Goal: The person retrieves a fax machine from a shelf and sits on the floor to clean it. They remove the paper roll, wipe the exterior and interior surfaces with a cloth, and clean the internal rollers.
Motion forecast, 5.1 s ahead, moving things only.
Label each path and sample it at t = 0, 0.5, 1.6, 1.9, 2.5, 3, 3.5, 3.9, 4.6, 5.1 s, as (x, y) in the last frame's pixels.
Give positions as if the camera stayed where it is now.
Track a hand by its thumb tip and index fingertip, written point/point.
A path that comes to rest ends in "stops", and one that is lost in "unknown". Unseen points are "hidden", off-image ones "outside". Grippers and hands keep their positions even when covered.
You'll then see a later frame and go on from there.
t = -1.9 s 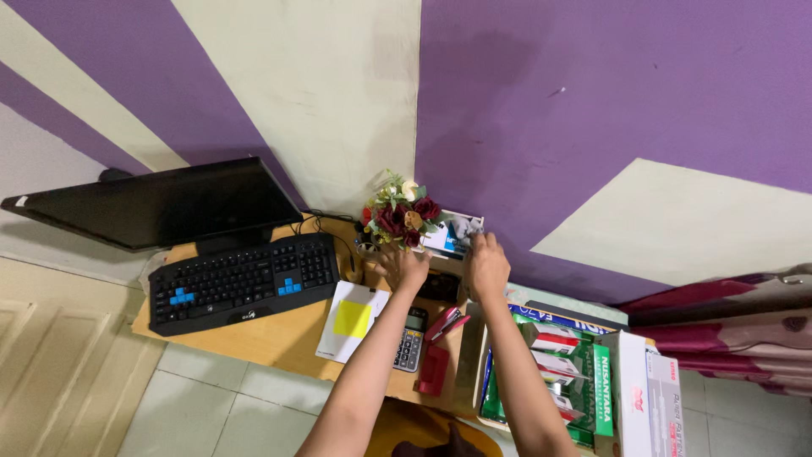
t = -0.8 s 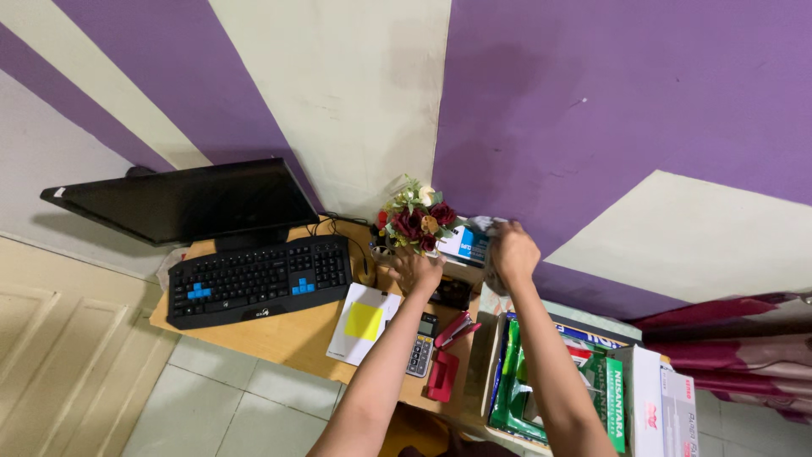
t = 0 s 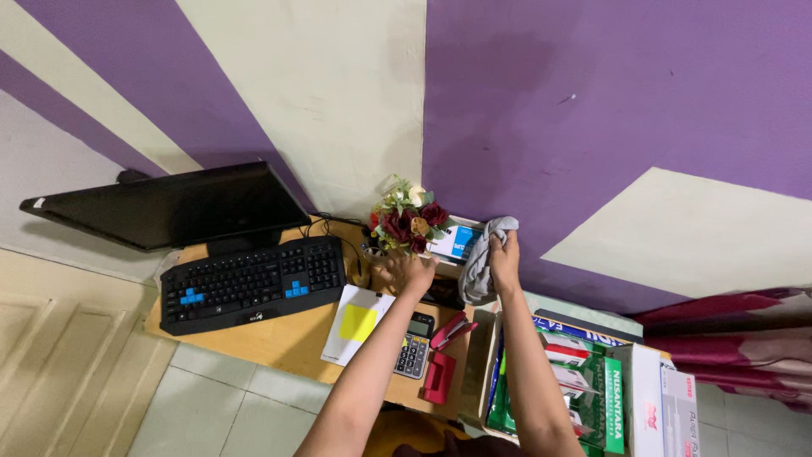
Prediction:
grey cleaning cloth: (480, 264) (476, 289) (477, 352) (454, 353) (450, 355) (472, 347) (488, 265) (486, 291) (469, 230) (443, 301)
black case with eyeglasses: (443, 293) (443, 293) (435, 303) (428, 303) (431, 302) (431, 307) (447, 332) stops
left hand: (437, 261)/(413, 246) (437, 262)/(406, 246) (401, 306)/(379, 291) (398, 308)/(373, 289) (414, 303)/(388, 280) (402, 293)/(374, 271) (446, 285)/(403, 264) (448, 285)/(408, 270) (406, 289)/(362, 273) (387, 335)/(360, 322)
right hand: (494, 239)/(496, 228) (484, 256)/(485, 249) (463, 324)/(472, 293) (437, 326)/(452, 292) (442, 330)/(459, 297) (464, 315)/(466, 303) (505, 256)/(515, 243) (495, 271)/(492, 261) (480, 225)/(483, 216) (452, 277)/(453, 273)

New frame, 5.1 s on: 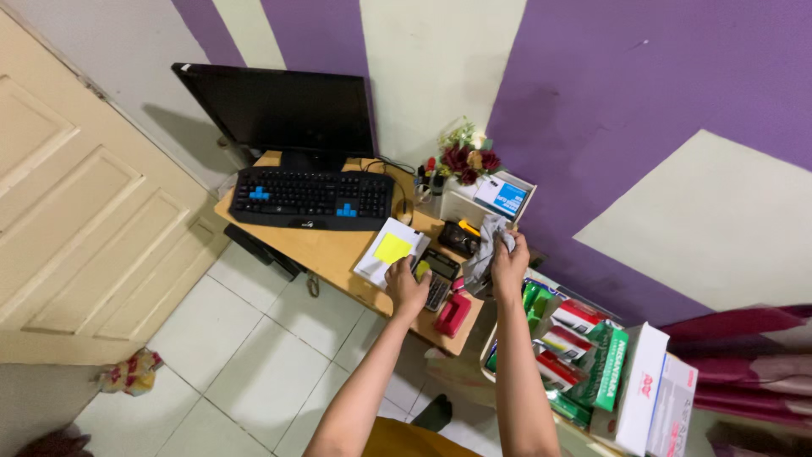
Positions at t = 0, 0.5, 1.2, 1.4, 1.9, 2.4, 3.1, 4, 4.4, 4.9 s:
grey cleaning cloth: (485, 255) (438, 332) (430, 373) (414, 339) (378, 350) (376, 354) (326, 375) (358, 358) (353, 358) (349, 380)
beige fax machine: hidden (338, 299) (338, 299) (338, 299) (338, 299) (338, 299) (338, 299) (348, 308) (343, 312) (330, 328)
left hand: (429, 274)/(410, 257) (387, 319)/(376, 304) (359, 370)/(351, 356) (349, 391)/(341, 376) (309, 401)/(301, 388) (306, 395)/(300, 385) (290, 344)/(285, 338) (321, 293)/(310, 283) (314, 293)/(314, 289) (293, 318)/(290, 312)
right hand: (500, 236)/(501, 233) (453, 311)/(454, 309) (448, 360)/(451, 357) (415, 352)/(423, 337) (377, 366)/(378, 355) (368, 361)/(371, 353) (333, 350)/(345, 349) (359, 335)/(380, 333) (356, 337)/(374, 336) (350, 356)/(372, 352)

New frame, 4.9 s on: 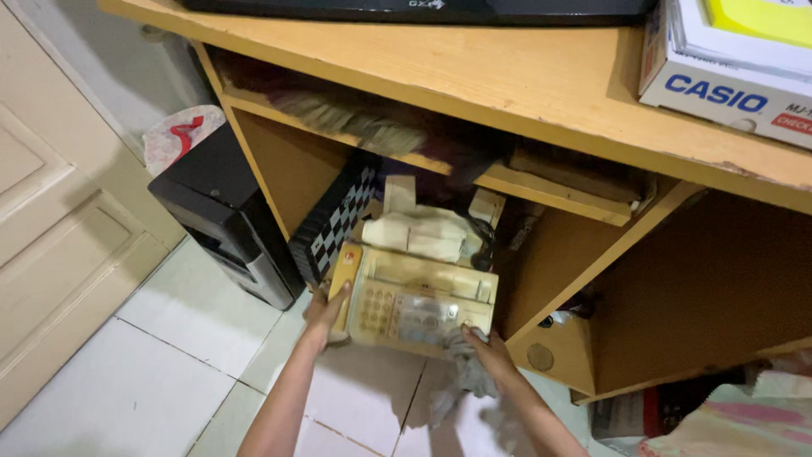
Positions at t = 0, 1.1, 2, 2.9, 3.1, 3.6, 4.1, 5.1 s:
grey cleaning cloth: (464, 374) (475, 436) outside outside (362, 442) (347, 404) (318, 405) (328, 395)
beige fax machine: (414, 292) (398, 359) outside (277, 445) (275, 446) (264, 451) stops
left hand: (348, 287)/(332, 291) (319, 354)/(334, 353) outside outside outside outside outside (232, 445)/(158, 446)
right hand: (463, 327)/(482, 324) (459, 400)/(477, 356) outside/(386, 420) (346, 456)/(354, 404) (343, 400)/(363, 385) (309, 417)/(304, 395) (278, 439)/(264, 427) (320, 405)/(314, 393)

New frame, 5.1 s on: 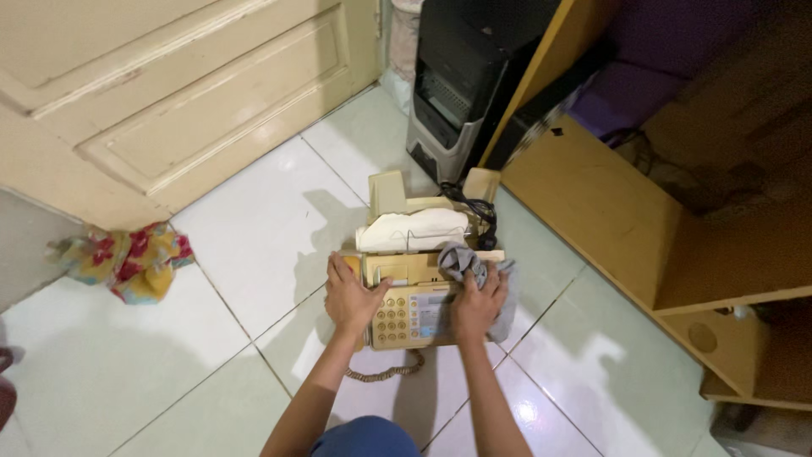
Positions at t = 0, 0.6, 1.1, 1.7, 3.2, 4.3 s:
white fax paper roll: (412, 231) (412, 231) (423, 238) (450, 213) (430, 292) (518, 256)
left hand: (390, 281)/(333, 253) (399, 256)/(388, 220) (392, 261)/(384, 228) (411, 248)/(394, 215) (439, 260)/(434, 250) (511, 227)/(503, 218)
right hand: (466, 285)/(465, 271) (482, 300)/(484, 272) (483, 233)/(490, 228) (491, 233)/(493, 214) (502, 287)/(505, 273) (508, 325)/(521, 261)

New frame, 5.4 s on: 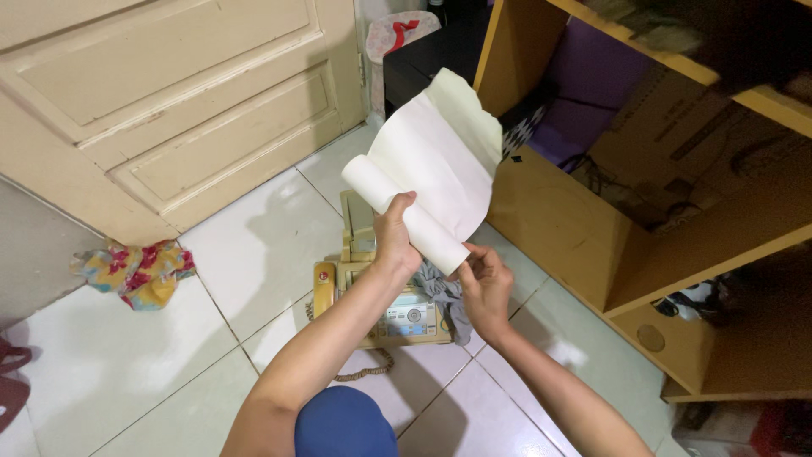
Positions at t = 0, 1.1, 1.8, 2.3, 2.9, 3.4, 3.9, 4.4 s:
white fax paper roll: (406, 215) (391, 206) (410, 220) (417, 235) (414, 233) (411, 241) (411, 243) (421, 238)
right hand: (458, 260)/(460, 249) (513, 223)/(496, 213) (445, 262)/(449, 237) (439, 277)/(430, 259) (417, 285)/(432, 263) (412, 287)/(426, 267) (420, 293)/(421, 279) (424, 286)/(430, 274)

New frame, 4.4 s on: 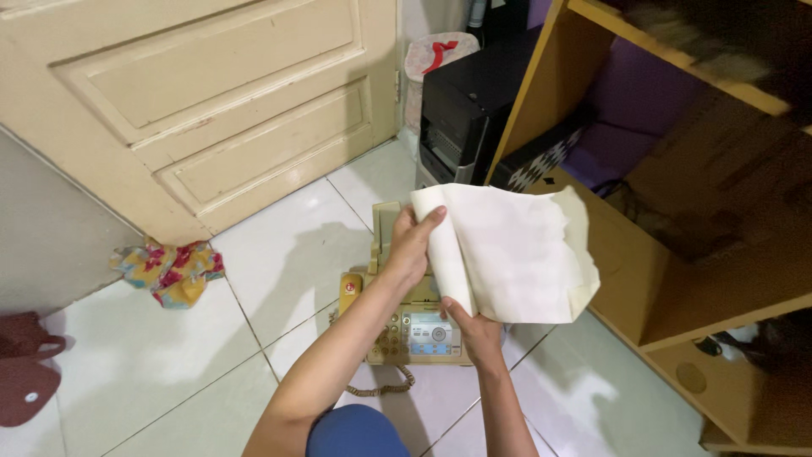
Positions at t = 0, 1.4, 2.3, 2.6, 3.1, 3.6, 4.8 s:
white fax paper roll: (444, 251) (419, 256) (427, 257) (426, 261) (428, 266) (422, 244) (431, 239)
left hand: (443, 208)/(433, 204) (413, 197)/(403, 175) (433, 210)/(434, 206) (433, 207)/(434, 201) (420, 210)/(434, 198) (405, 195)/(391, 187) (425, 196)/(417, 186)
right hand: (446, 299)/(452, 288) (455, 288)/(442, 291) (436, 306)/(435, 289) (430, 310)/(430, 292) (495, 280)/(454, 266) (429, 310)/(442, 274) (462, 268)/(455, 255)

